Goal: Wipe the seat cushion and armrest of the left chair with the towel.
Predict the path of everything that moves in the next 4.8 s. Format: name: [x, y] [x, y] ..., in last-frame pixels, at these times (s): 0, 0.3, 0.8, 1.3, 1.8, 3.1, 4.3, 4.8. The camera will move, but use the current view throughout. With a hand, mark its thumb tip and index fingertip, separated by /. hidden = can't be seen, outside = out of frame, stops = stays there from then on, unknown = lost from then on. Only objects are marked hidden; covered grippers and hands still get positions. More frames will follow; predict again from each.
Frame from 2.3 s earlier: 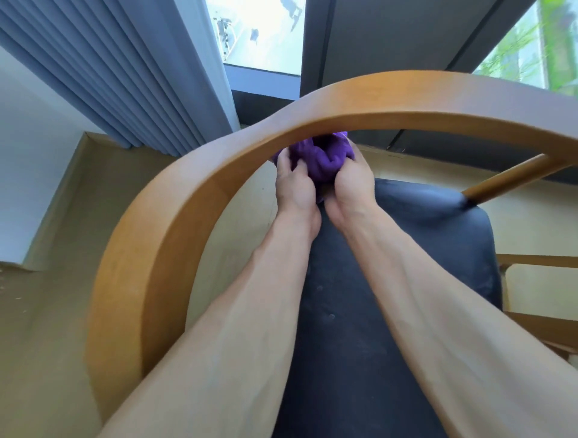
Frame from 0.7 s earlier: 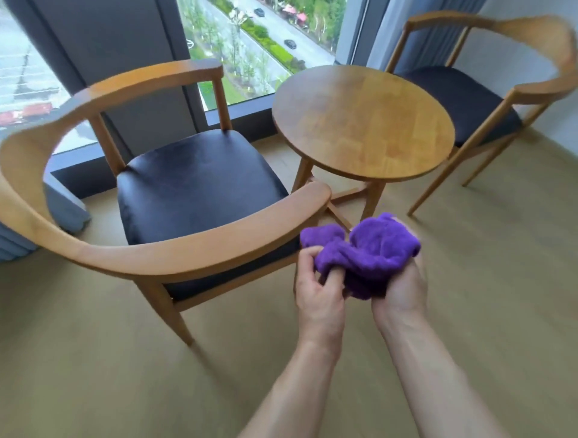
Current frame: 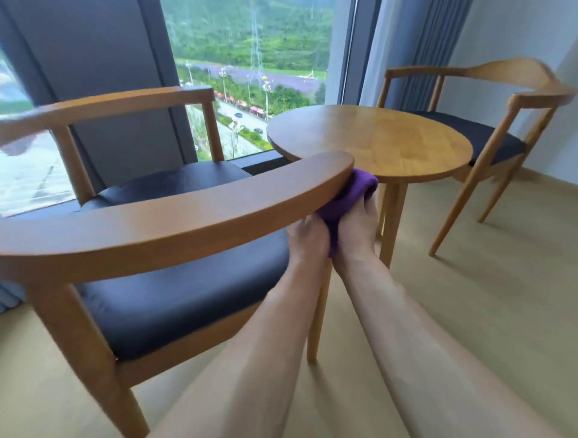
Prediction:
purple towel: [347, 200] [328, 240] [325, 254] [49, 357] [93, 326] [47, 279] [49, 46] [265, 211]
left hand: [313, 203]/[327, 204] [312, 223]/[317, 211] [307, 238]/[307, 221] outside [57, 313]/[34, 302] outside/[33, 241] outside [253, 145]/[240, 152]
right hand: [344, 184]/[340, 176] [328, 230]/[323, 231] [337, 245]/[334, 236] [95, 286]/[75, 276] [110, 280]/[97, 283] [50, 266]/[55, 256] [158, 112]/[155, 113] [313, 189]/[313, 221]

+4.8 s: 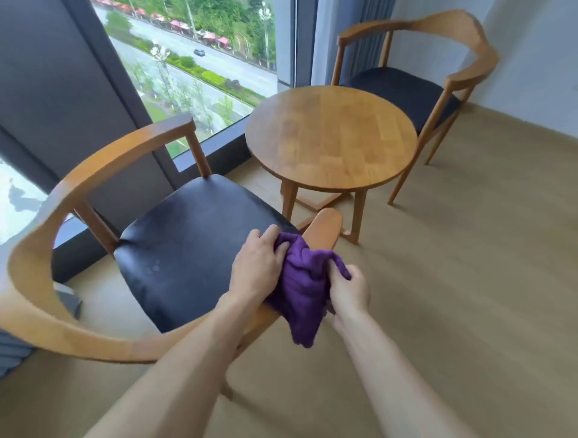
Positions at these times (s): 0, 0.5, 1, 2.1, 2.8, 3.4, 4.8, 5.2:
purple towel: [303, 282] [319, 253] [327, 244] [252, 323] [167, 352] [248, 321] [265, 317] [180, 357]
left hand: [284, 239]/[276, 244] [315, 224]/[307, 239] [338, 206]/[328, 217] [269, 295]/[250, 295] [181, 345]/[182, 338] [269, 288]/[261, 291] [279, 283]/[276, 282] [187, 342]/[190, 334]
right hand: [326, 259]/[329, 278] [334, 232]/[336, 248] [347, 216]/[346, 228] [279, 307]/[285, 317] [184, 360]/[201, 357] [281, 302]/[278, 310] [298, 292]/[302, 301] [198, 355]/[215, 359]

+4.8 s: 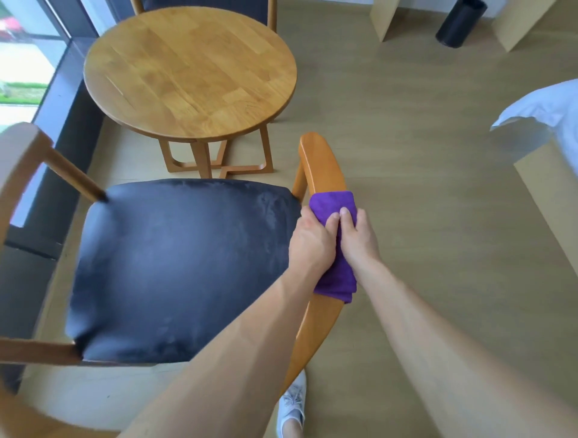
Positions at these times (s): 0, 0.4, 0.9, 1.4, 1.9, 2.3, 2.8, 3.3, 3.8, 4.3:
purple towel: [335, 246] [314, 327] outside outside outside outside outside outside outside outside
left hand: [334, 211]/[319, 217] [319, 308]/[299, 308] [219, 432]/[196, 410] outside/[91, 418] outside outside outside outside outside outside
right hand: [346, 207]/[344, 214] [335, 306]/[335, 302] [231, 422]/[224, 403] outside [14, 414]/[47, 403] outside/[86, 422] outside outside/[8, 357] outside/[11, 280] outside/[28, 219]

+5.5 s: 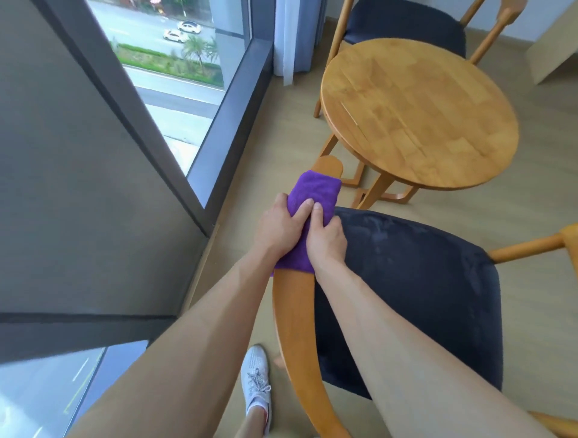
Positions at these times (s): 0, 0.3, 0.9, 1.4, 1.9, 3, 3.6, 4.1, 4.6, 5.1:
purple towel: [307, 217] [296, 292] [298, 339] [303, 239] [327, 180] [302, 337] outside outside outside outside
left hand: [309, 198]/[295, 211] [295, 278]/[286, 288] [290, 316]/[285, 329] [304, 206]/[293, 219] [330, 154]/[317, 164] [290, 324]/[283, 325] outside/[347, 433] outside outside outside
right hand: [320, 202]/[318, 221] [305, 277]/[308, 290] [305, 315]/[306, 325] [315, 214]/[312, 228] [341, 162]/[342, 175] [306, 323]/[302, 318] outside/[350, 432] outside outside outside

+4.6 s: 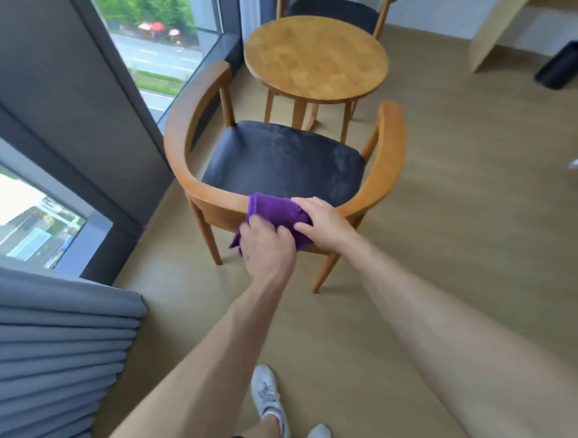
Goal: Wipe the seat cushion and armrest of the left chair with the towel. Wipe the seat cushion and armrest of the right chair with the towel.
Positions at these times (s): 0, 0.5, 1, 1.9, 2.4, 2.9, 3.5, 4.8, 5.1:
purple towel: [274, 220] [290, 225] [289, 226] [372, 188] [386, 159] [390, 123] [435, 37] outside outside
left hand: [276, 232]/[272, 233] [289, 188]/[278, 195] [325, 212]/[306, 223] [384, 165]/[375, 176] [393, 129]/[382, 142] [386, 96]/[383, 107] [430, 17]/[429, 25] outside outside
right hand: [294, 225]/[291, 202] [336, 219]/[347, 213] [320, 220]/[313, 219] [391, 172]/[387, 182] [400, 135]/[398, 150] [392, 101]/[392, 111] [434, 23]/[431, 29] outside outside

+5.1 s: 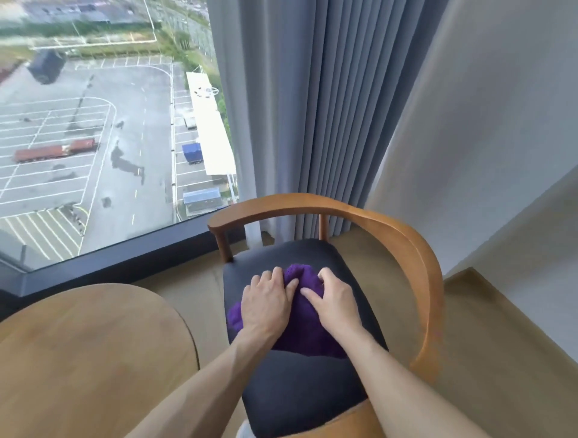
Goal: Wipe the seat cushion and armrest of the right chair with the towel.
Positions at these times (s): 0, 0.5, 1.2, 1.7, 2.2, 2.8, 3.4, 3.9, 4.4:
purple towel: [296, 314] [285, 296] [258, 276] [237, 272] [296, 266] [316, 275] [331, 272] [328, 283] [262, 263]
left hand: [292, 274]/[281, 279] [297, 305]/[290, 284] [278, 264]/[258, 255] [243, 269]/[241, 258] [307, 270]/[311, 258] [336, 278]/[337, 268] [358, 280]/[356, 274] [351, 289]/[348, 277] [267, 267]/[267, 254]
right hand: [302, 286]/[314, 284] [302, 312]/[308, 290] [314, 290]/[322, 271] [320, 300]/[327, 281] [321, 298]/[326, 283] [355, 266]/[353, 264] [368, 269]/[366, 275] [367, 267]/[364, 267] [344, 288]/[340, 274]

